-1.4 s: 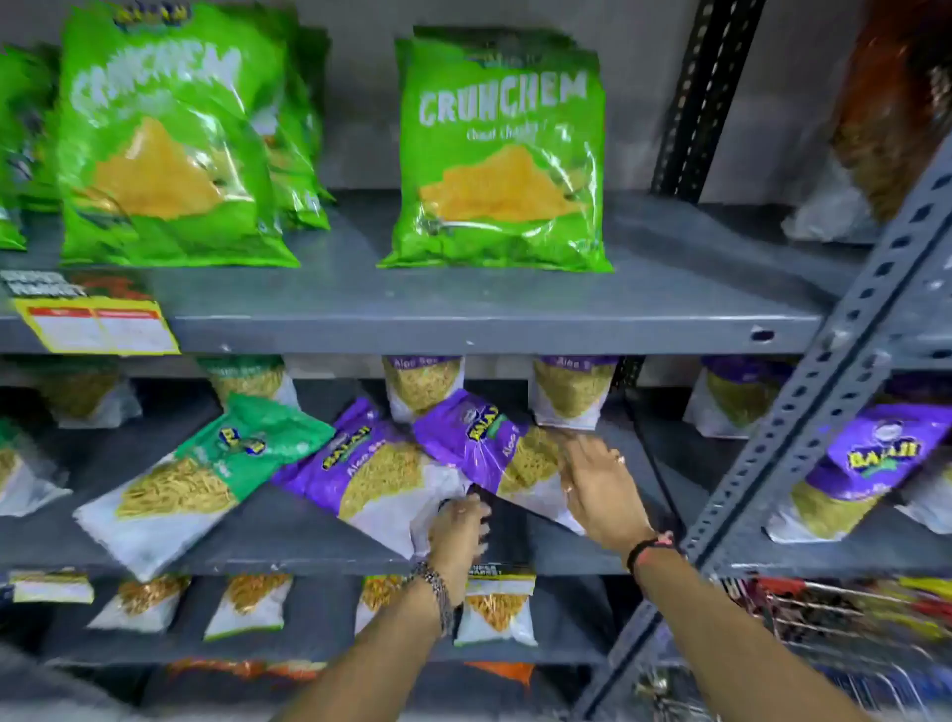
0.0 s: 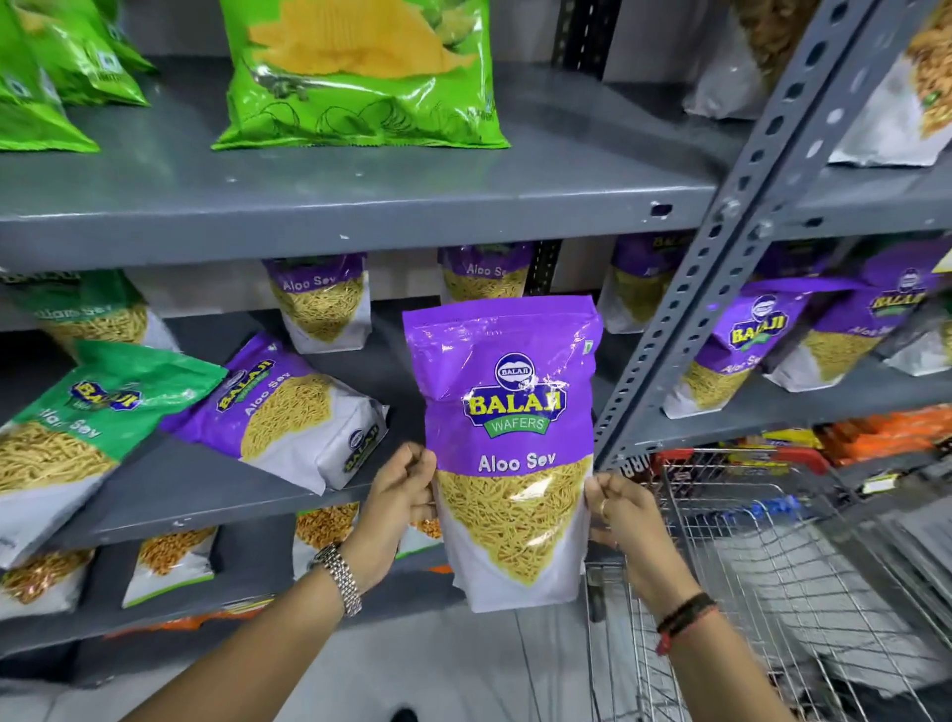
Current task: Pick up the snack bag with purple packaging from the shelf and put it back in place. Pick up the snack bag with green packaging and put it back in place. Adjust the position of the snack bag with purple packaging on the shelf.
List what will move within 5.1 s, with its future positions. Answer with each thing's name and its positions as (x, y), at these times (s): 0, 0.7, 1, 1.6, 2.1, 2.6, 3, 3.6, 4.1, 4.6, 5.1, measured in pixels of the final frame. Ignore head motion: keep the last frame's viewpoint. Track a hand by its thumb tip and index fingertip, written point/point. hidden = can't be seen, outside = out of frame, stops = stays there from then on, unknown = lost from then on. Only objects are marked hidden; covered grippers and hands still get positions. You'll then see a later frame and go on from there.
purple Balaji Aloo Sev bag: (510, 454) (504, 347) (512, 344) stops
purple Balaji Aloo Sev bag: (280, 415) (280, 415) (280, 415) (285, 416) (303, 464) (320, 438) (323, 362) (314, 358) stops
green Balaji Ratlami Sev bag: (67, 439) (67, 439) (67, 439) (67, 439) (67, 439) (67, 439) (67, 439) (85, 442) (95, 461) (74, 494) (73, 392)
left hand: (440, 455)/(443, 465) (440, 333)/(442, 344) (296, 370)/(292, 356) (236, 446)/(244, 453) (236, 469)/(244, 472) (249, 427)/(248, 444) (253, 352)/(252, 363) (20, 410)/(19, 427) (4, 466)/(19, 490) outside outside/(18, 429)
right hand: (590, 496)/(579, 500) (552, 373)/(542, 381) (456, 432)/(437, 430) (319, 382)/(332, 389) (381, 484)/(378, 494) (402, 469)/(391, 483) (397, 382)/(383, 387) (201, 473)/(195, 477) (139, 475)/(130, 495) (171, 495)/(142, 515) (177, 413)/(140, 413)

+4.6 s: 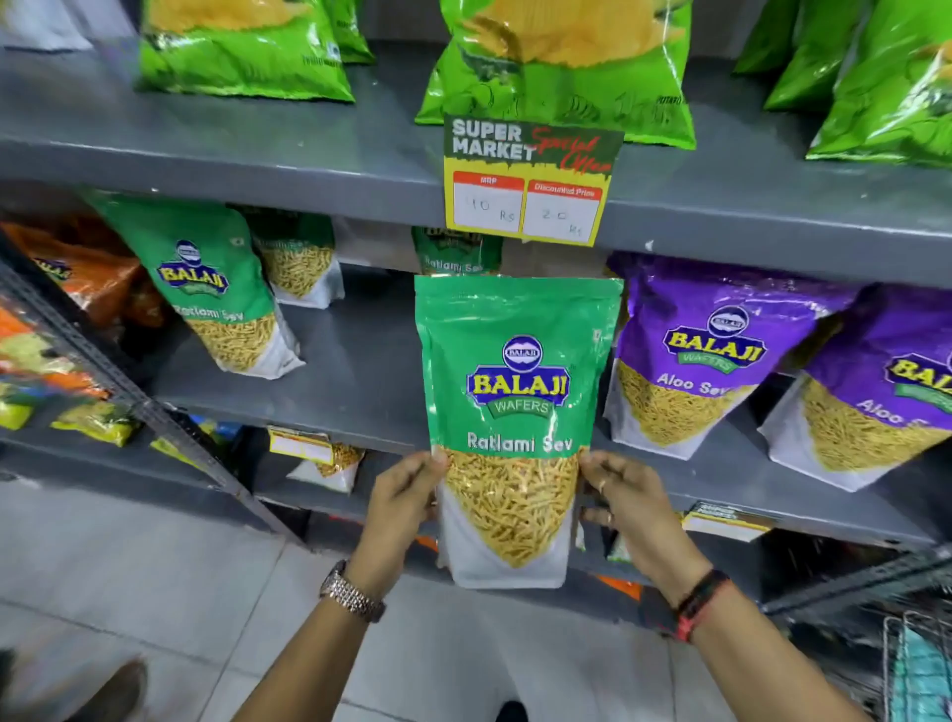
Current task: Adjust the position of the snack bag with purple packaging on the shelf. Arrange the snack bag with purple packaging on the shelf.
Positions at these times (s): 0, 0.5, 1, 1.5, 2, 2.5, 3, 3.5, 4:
purple Balaji Aloo Sev bag: (696, 365) (696, 365) (696, 365) (696, 365) (696, 365) (693, 366) (666, 356) stops
green Balaji Ratlami Sev bag: (513, 432) (487, 341) (478, 338) (421, 317) stops
left hand: (446, 457)/(437, 494) (436, 349)/(447, 360) (474, 401)/(436, 382) (424, 362)/(393, 344) (491, 426)/(478, 410) (638, 426)/(614, 408) (619, 421)/(587, 396) (793, 467)/(748, 423) (847, 451)/(793, 412)
right hand: (581, 458)/(568, 469) (548, 379)/(536, 373) (504, 403)/(505, 388) (454, 363)/(448, 353) (623, 464)/(616, 458) (678, 433)/(701, 400) (670, 427)/(701, 402) (878, 478)/(902, 462) (895, 450)/(899, 434)

